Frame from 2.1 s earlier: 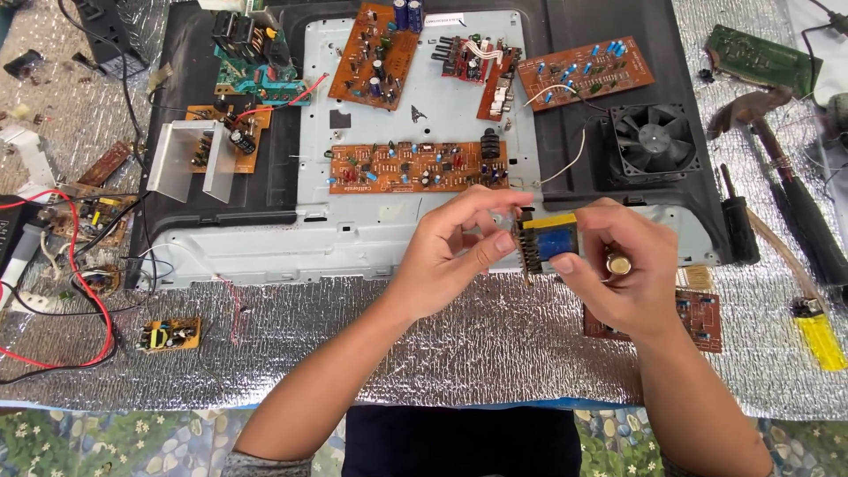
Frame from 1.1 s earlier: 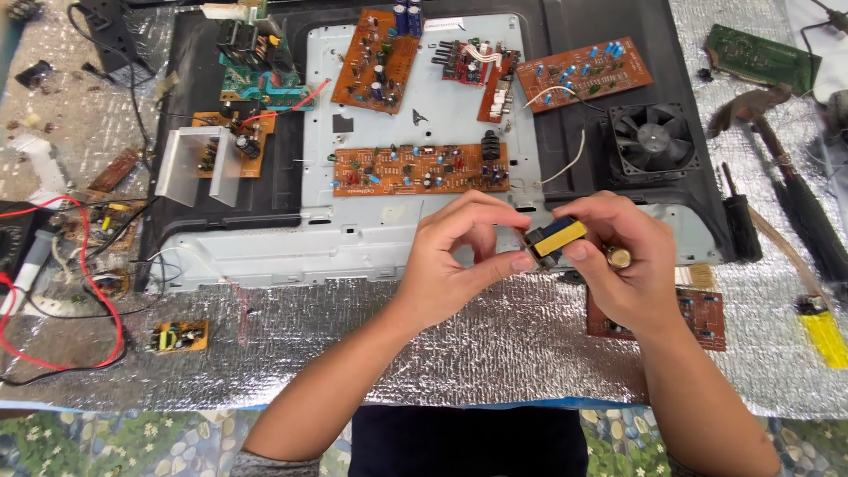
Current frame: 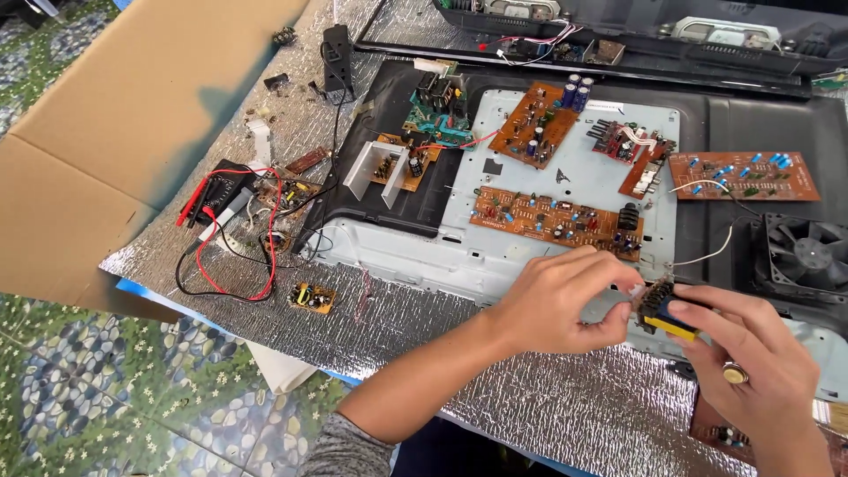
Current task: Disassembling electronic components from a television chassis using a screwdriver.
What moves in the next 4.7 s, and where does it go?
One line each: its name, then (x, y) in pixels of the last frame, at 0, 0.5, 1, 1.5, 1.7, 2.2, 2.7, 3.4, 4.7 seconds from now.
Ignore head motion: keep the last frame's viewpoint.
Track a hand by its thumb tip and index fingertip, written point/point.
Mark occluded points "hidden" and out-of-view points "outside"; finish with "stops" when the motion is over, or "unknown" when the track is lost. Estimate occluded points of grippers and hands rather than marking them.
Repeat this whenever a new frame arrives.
blue and yellow transformer on small circuit board: (664, 311) (677, 314) (714, 344) (703, 324) (694, 331) (736, 336) (719, 332) (727, 333) (696, 298)
screwdriver with gold-capped handle: (733, 374) (755, 366) (736, 394) (740, 388) (741, 386) (745, 380) (731, 375) (721, 367) (694, 340)
left hand: (623, 301)/(633, 284) (625, 314)/(655, 293) (648, 350)/(677, 320) (663, 339)/(692, 306) (656, 346)/(668, 319) (675, 346)/(705, 326) (674, 349)/(692, 323) (671, 341)/(682, 323) (642, 298)/(660, 298)
right hand: (691, 327)/(673, 312) (709, 350)/(761, 272) (704, 353)/(719, 306) (701, 331)/(700, 304) (680, 335)/(680, 311) (719, 338)/(730, 304) (707, 331)/(706, 302) (703, 327)/(728, 295) (680, 293)/(687, 269)

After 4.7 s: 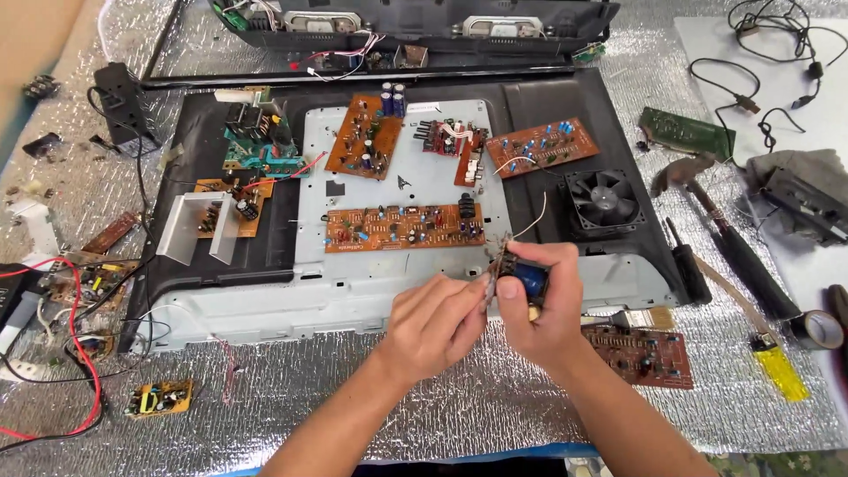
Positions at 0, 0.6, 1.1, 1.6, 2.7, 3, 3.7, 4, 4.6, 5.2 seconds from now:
blue and yellow transformer on small circuit board: (522, 277) (543, 260) (499, 270) (470, 275) (489, 336) (492, 341) (493, 326) stops
screwdriver with gold-capped handle: (533, 313) (554, 297) (537, 312) (573, 277) (595, 313) (587, 324) (572, 288) (552, 312) (556, 312) (560, 308)
left hand: (480, 293)/(494, 289) (459, 295)/(457, 317) (510, 319)/(497, 279) (468, 283)/(473, 266) (485, 343)/(499, 325) (487, 349)/(501, 332) (488, 339)/(486, 321) (495, 347)/(489, 334) (513, 351)/(482, 340) (504, 345)/(484, 340)
right hand: (510, 276)/(512, 251) (532, 262)/(535, 224) (495, 292)/(526, 245) (589, 281)/(541, 233) (646, 281)/(588, 328) (633, 300)/(570, 338) (619, 245)/(579, 280) (595, 258)/(567, 290) (604, 264)/(572, 294) (476, 306)/(474, 320)

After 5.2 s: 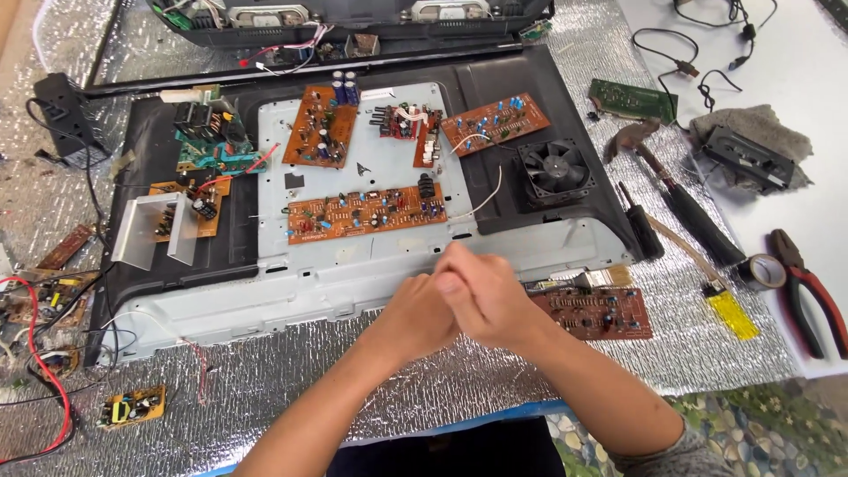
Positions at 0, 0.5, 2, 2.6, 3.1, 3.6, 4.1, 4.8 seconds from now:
screwdriver with gold-capped handle: (517, 269) (519, 265) (539, 256) (537, 248) (507, 267) (512, 266) (536, 239) (507, 263)
right hand: (438, 276)/(440, 292) (569, 217)/(532, 242) (593, 216)/(555, 240) (589, 210)/(554, 230) (540, 221)/(513, 248) (544, 216)/(513, 244) (588, 198)/(549, 222) (552, 219)/(519, 242)

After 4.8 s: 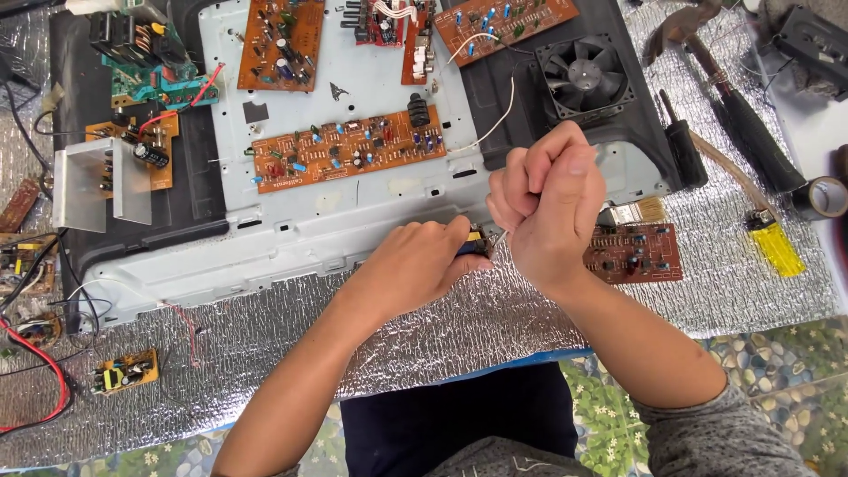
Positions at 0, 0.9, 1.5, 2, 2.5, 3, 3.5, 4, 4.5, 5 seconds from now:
screwdriver with gold-capped handle: (522, 212) (530, 192) (563, 172) (530, 200) (515, 216) (493, 230) hidden hidden hidden hidden
right hand: (587, 152)/(539, 182) (602, 111)/(548, 153) (637, 114)/(585, 154) (585, 135)/(556, 171) (563, 144)/(535, 180) (522, 147)/(504, 184) (488, 148)/(469, 198) (484, 159)/(465, 199) (466, 191)/(454, 218) (416, 247)/(423, 252)

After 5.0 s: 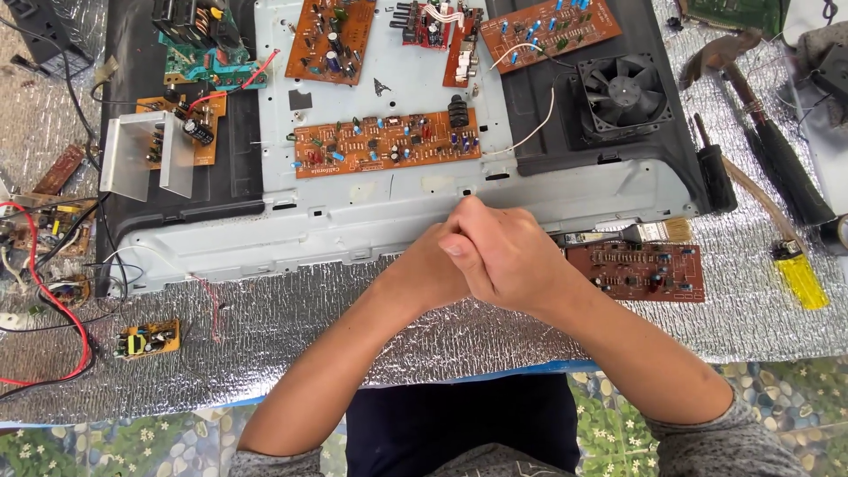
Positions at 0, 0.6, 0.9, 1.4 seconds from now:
left hand: (496, 272)/(479, 271) (502, 284)/(466, 268) (496, 275)/(461, 271) (509, 255)/(478, 251)
right hand: (452, 239)/(456, 246) (434, 282)/(448, 270) (430, 308)/(454, 287) (557, 274)/(531, 276)

